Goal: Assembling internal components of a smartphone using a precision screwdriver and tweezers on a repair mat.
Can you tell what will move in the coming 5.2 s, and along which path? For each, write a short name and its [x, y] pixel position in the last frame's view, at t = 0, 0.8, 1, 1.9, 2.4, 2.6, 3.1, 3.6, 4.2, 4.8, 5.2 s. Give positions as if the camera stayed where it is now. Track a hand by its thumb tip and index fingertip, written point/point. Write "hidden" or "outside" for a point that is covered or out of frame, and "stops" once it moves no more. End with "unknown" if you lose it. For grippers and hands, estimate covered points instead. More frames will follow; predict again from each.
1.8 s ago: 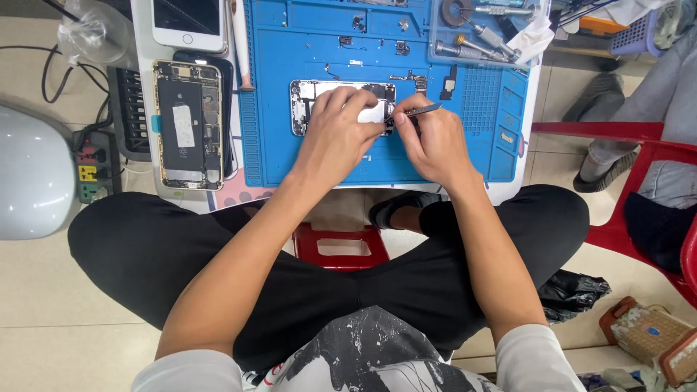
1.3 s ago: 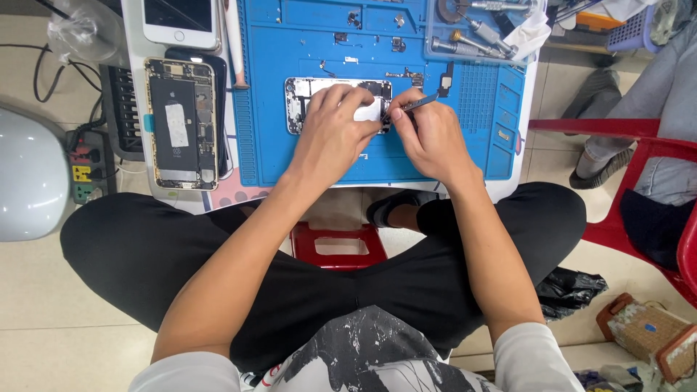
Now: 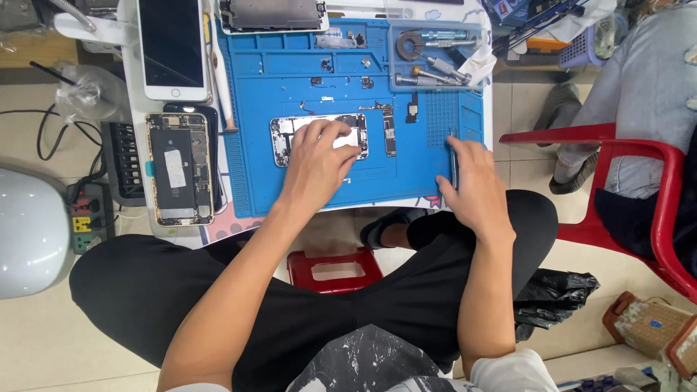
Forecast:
metal curved tweezers: [453, 169] [443, 156] stops
silver precision screwdriver: [444, 68] [444, 68] [445, 69] [398, 140] [388, 138] [388, 138] [384, 140] [383, 142] [383, 145] [388, 147] [374, 146]
left hand: [351, 157]/[354, 155] [354, 157]/[356, 153] [354, 156]/[361, 140] [354, 158]/[353, 157] [353, 158]/[352, 156] [356, 157]/[355, 156] [353, 158]/[353, 156] [355, 158]/[354, 156] [355, 158]/[353, 158] [353, 159]/[353, 157] [352, 159]/[351, 152]
right hand: [441, 179]/[449, 139] [460, 115]/[458, 98] [450, 72]/[454, 62] [382, 144]/[389, 138] [377, 143]/[376, 139] [378, 143]/[375, 138] [374, 145]/[374, 140] [372, 146]/[371, 141] [371, 146]/[368, 141] [370, 134]/[370, 126] [385, 130]/[375, 125]

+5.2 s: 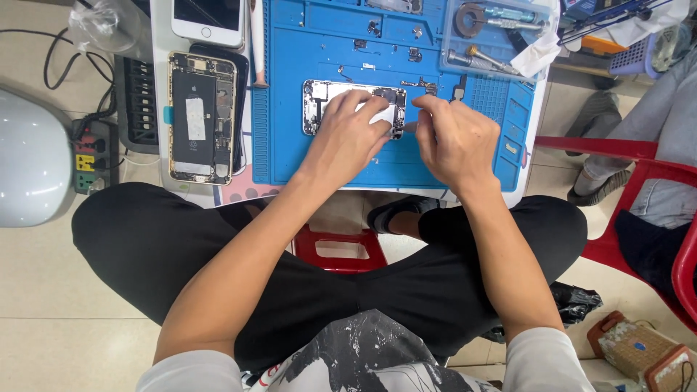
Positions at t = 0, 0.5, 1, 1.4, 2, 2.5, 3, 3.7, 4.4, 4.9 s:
silver precision screwdriver: [415, 127] [418, 130] [416, 129] [416, 127] [420, 130] [440, 120] [547, 47] [523, 45] [504, 49] [504, 49]
left hand: [382, 138]/[383, 130] [382, 137]/[384, 131] [384, 137]/[385, 132] [384, 136]/[384, 131] [386, 136]/[384, 132] [388, 132]/[387, 130] [381, 118]/[385, 126] [390, 121]/[393, 124] [395, 118]/[390, 121] [373, 150]/[377, 134]
right hand: [429, 111]/[419, 104] [418, 120]/[413, 109] [423, 125]/[416, 114] [421, 122]/[415, 117] [409, 132]/[415, 118] [429, 120]/[438, 110] [537, 39]/[551, 39] [517, 38]/[514, 36] [481, 152]/[494, 130] [508, 139]/[487, 138]

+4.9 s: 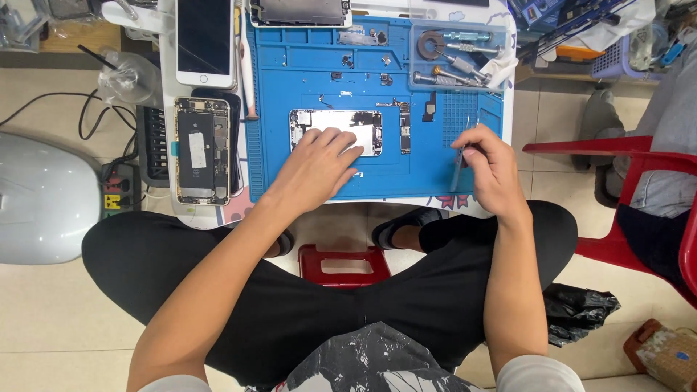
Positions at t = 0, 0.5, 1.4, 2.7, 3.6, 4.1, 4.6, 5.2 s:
metal curved tweezers: [458, 161] [431, 155] [408, 148] [403, 143] [401, 134] stops
left hand: [353, 168]/[356, 154] [364, 175]/[363, 154] [366, 169]/[365, 156] [365, 173]/[363, 158] [366, 174]/[365, 151] [364, 172]/[363, 157] stops
right hand: [471, 146]/[453, 147] [418, 142]/[413, 136] [387, 142]/[389, 143] [385, 143]/[382, 142] stops

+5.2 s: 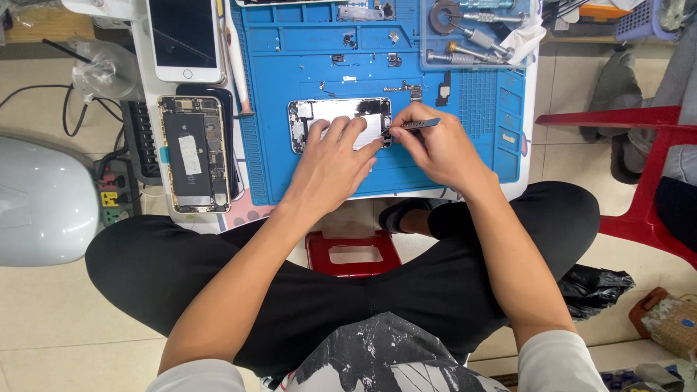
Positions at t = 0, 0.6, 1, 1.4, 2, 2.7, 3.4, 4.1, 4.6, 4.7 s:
metal curved tweezers: [415, 125] [415, 124] [416, 123] [417, 119] [414, 124] [417, 122] [413, 125] [427, 157] [415, 166] [415, 166]
right hand: [395, 128]/[394, 129] [396, 128]/[394, 128] [394, 127]/[393, 127] [396, 126]/[394, 128] [393, 128]/[392, 130] [393, 126]/[392, 128] [393, 125]/[393, 130] [402, 143]/[401, 153] [395, 143]/[388, 148] [395, 143]/[387, 148]

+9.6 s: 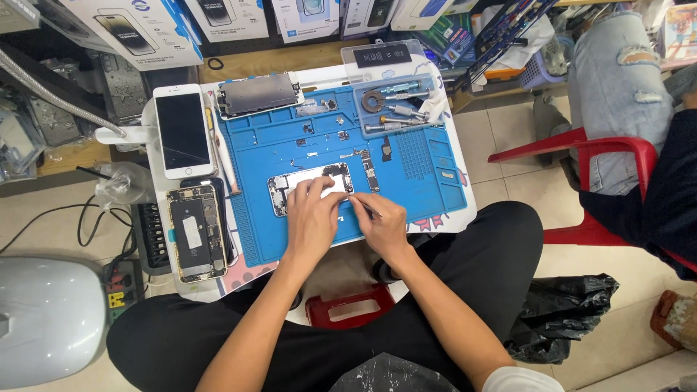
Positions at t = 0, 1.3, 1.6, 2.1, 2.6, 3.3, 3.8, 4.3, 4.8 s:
metal curved tweezers: [367, 207] [418, 200] [435, 189] [436, 183] [430, 191] [428, 196] stops
silver precision screwdriver: [404, 110] [404, 110] [404, 110] [404, 110] [404, 110] [404, 112] [396, 155] [371, 177] [367, 181]
left hand: [336, 203]/[343, 199] [336, 203]/[345, 196] [336, 203]/[344, 198] [333, 202]/[345, 198] [344, 206]/[343, 197] stops
right hand: [352, 197]/[349, 199] [406, 193]/[408, 184] [421, 195]/[431, 170] [434, 186]/[432, 179] [430, 189]/[437, 188] [405, 113]/[405, 107] [395, 149]/[390, 149] [357, 181]/[362, 177] [359, 182]/[356, 182]

